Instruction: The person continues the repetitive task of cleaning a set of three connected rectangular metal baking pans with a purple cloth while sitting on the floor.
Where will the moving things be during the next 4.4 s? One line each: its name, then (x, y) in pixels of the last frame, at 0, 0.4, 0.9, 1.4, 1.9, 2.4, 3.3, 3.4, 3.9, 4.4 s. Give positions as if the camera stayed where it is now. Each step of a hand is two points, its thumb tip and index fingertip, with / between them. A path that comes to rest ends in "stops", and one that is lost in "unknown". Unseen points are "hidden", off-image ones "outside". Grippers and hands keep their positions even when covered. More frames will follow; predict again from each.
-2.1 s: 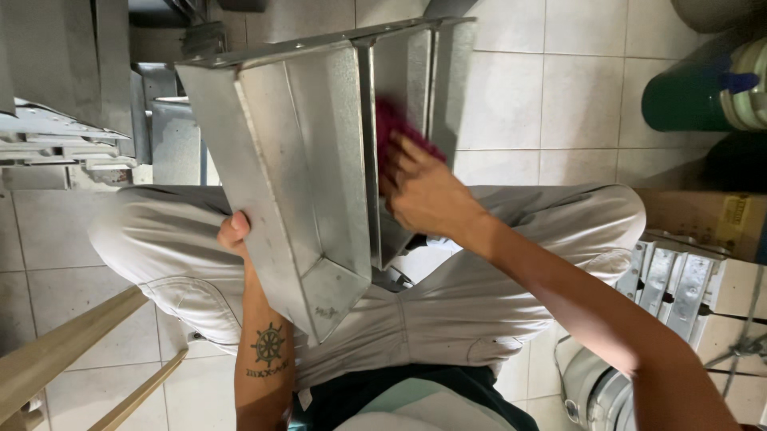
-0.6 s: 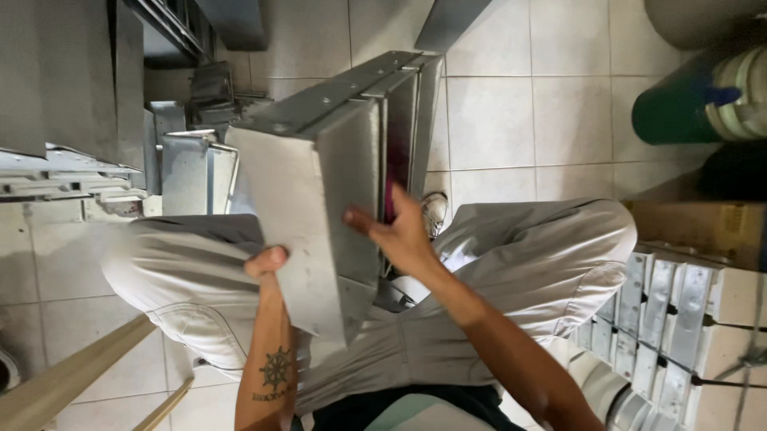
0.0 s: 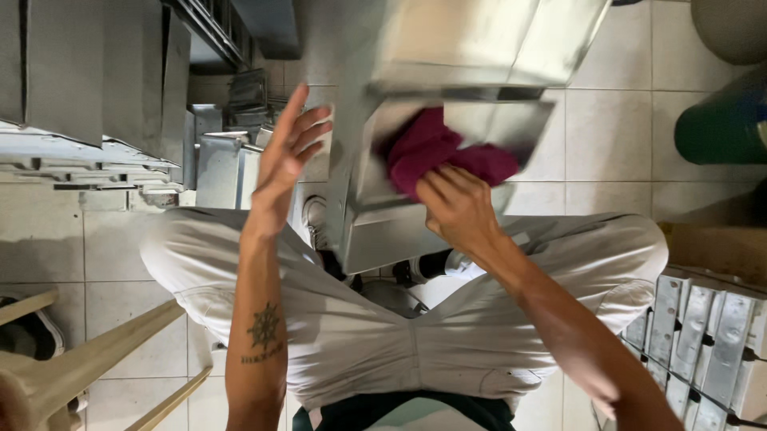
set of three connected metal baking pans: (437, 126) (401, 146) (403, 146) (393, 143) (399, 130) (416, 153) (430, 144) (427, 143) (465, 144) (398, 183)
purple cloth: (441, 156) (418, 186) (368, 225) (417, 195) (444, 157) (448, 170) (462, 181) (444, 199) (491, 192) (415, 240)
left hand: (295, 171)/(305, 96) (349, 190)/(300, 137) (355, 206)/(298, 144) (353, 215)/(288, 152) (376, 214)/(310, 148) (397, 224)/(341, 156) (403, 230)/(340, 170) (403, 232)/(342, 173) (397, 252)/(382, 181) (376, 196)/(370, 171)
right hand: (432, 193)/(421, 199) (398, 248)/(382, 228) (375, 249)/(352, 227) (405, 228)/(390, 206) (434, 214)/(437, 198) (399, 209)/(396, 213) (524, 139)/(484, 98) (514, 137)/(477, 108) (494, 159)/(504, 138) (379, 247)/(382, 237)

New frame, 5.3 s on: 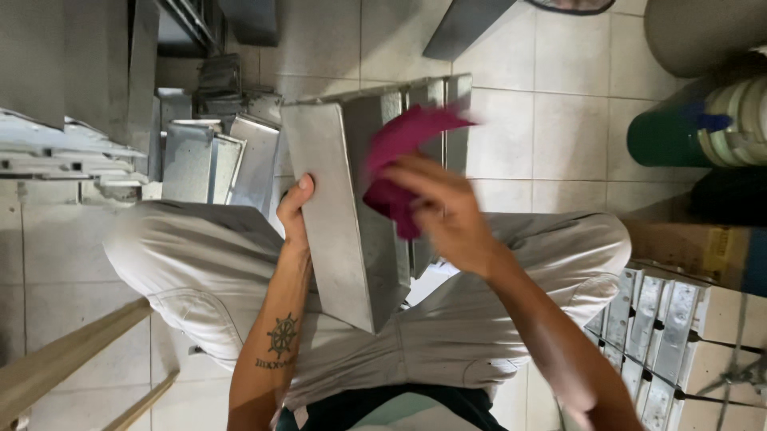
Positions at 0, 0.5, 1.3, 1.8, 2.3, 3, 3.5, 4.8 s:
set of three connected metal baking pans: (366, 198) (369, 198) (367, 180) (411, 160) (385, 159) (396, 150) (402, 152) (400, 119)
purple cloth: (401, 162) (381, 153) (448, 219) (488, 220) (455, 190) (406, 231) (395, 219) (381, 183)
left hand: (311, 187)/(334, 174) (321, 196)/(336, 190) (273, 176)/(290, 163) (335, 166)/(320, 155) (322, 194)/(308, 164) (343, 180)/(316, 164) (343, 213)/(333, 204) (360, 208)/(354, 195)
right hand: (434, 202)/(405, 181) (381, 217)/(376, 213) (417, 200)/(424, 201) (436, 191)/(445, 203) (452, 173)/(449, 181) (404, 208)/(401, 217) (397, 204)/(397, 211) (391, 169)/(385, 168)

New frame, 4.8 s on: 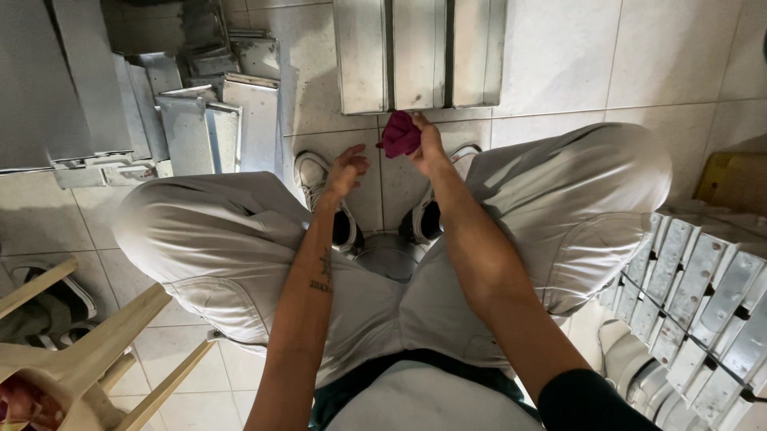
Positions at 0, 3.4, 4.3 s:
set of three connected metal baking pans: hidden (506, 184) (384, 173)
purple cloth: (399, 134) (701, 41) (394, 200)
right hand: (410, 116)/(403, 114) outside (341, 224)/(350, 226)

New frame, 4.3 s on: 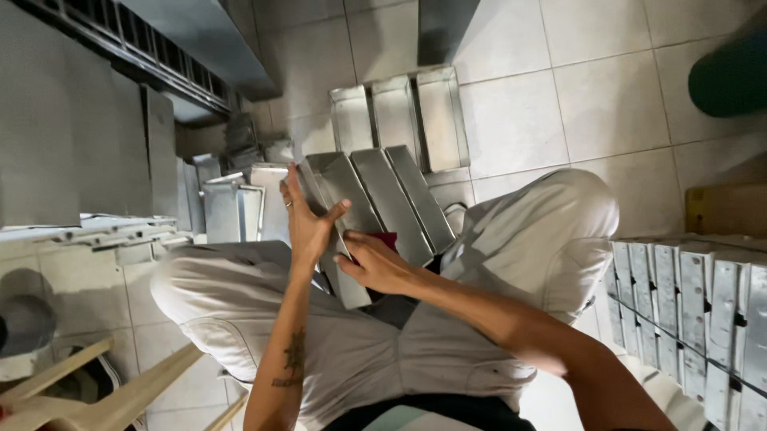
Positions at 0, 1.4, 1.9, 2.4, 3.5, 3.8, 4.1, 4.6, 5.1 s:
set of three connected metal baking pans: (372, 218) (368, 160) (366, 162) (364, 169) (381, 169) (385, 169) (382, 170) (379, 165) (380, 163)
purple cloth: (383, 242) (376, 179) (396, 177) (396, 166) (368, 251) (410, 189) (379, 237) (393, 229) (400, 189)
left hand: (353, 208)/(293, 168) (403, 136)/(396, 96) (415, 137)/(410, 97) (396, 136)/(387, 98) (425, 126)/(411, 88) (418, 130)/(413, 97) (404, 122)/(406, 93) (395, 122)/(394, 94) (419, 134)/(408, 100)
right hand: (340, 264)/(349, 267) (364, 227)/(355, 217) (363, 205)/(351, 189) (361, 196)/(352, 177) (395, 227)/(388, 229) (459, 149)/(420, 139) (422, 185)/(390, 183) (424, 186)/(389, 187) (379, 240)/(384, 241)

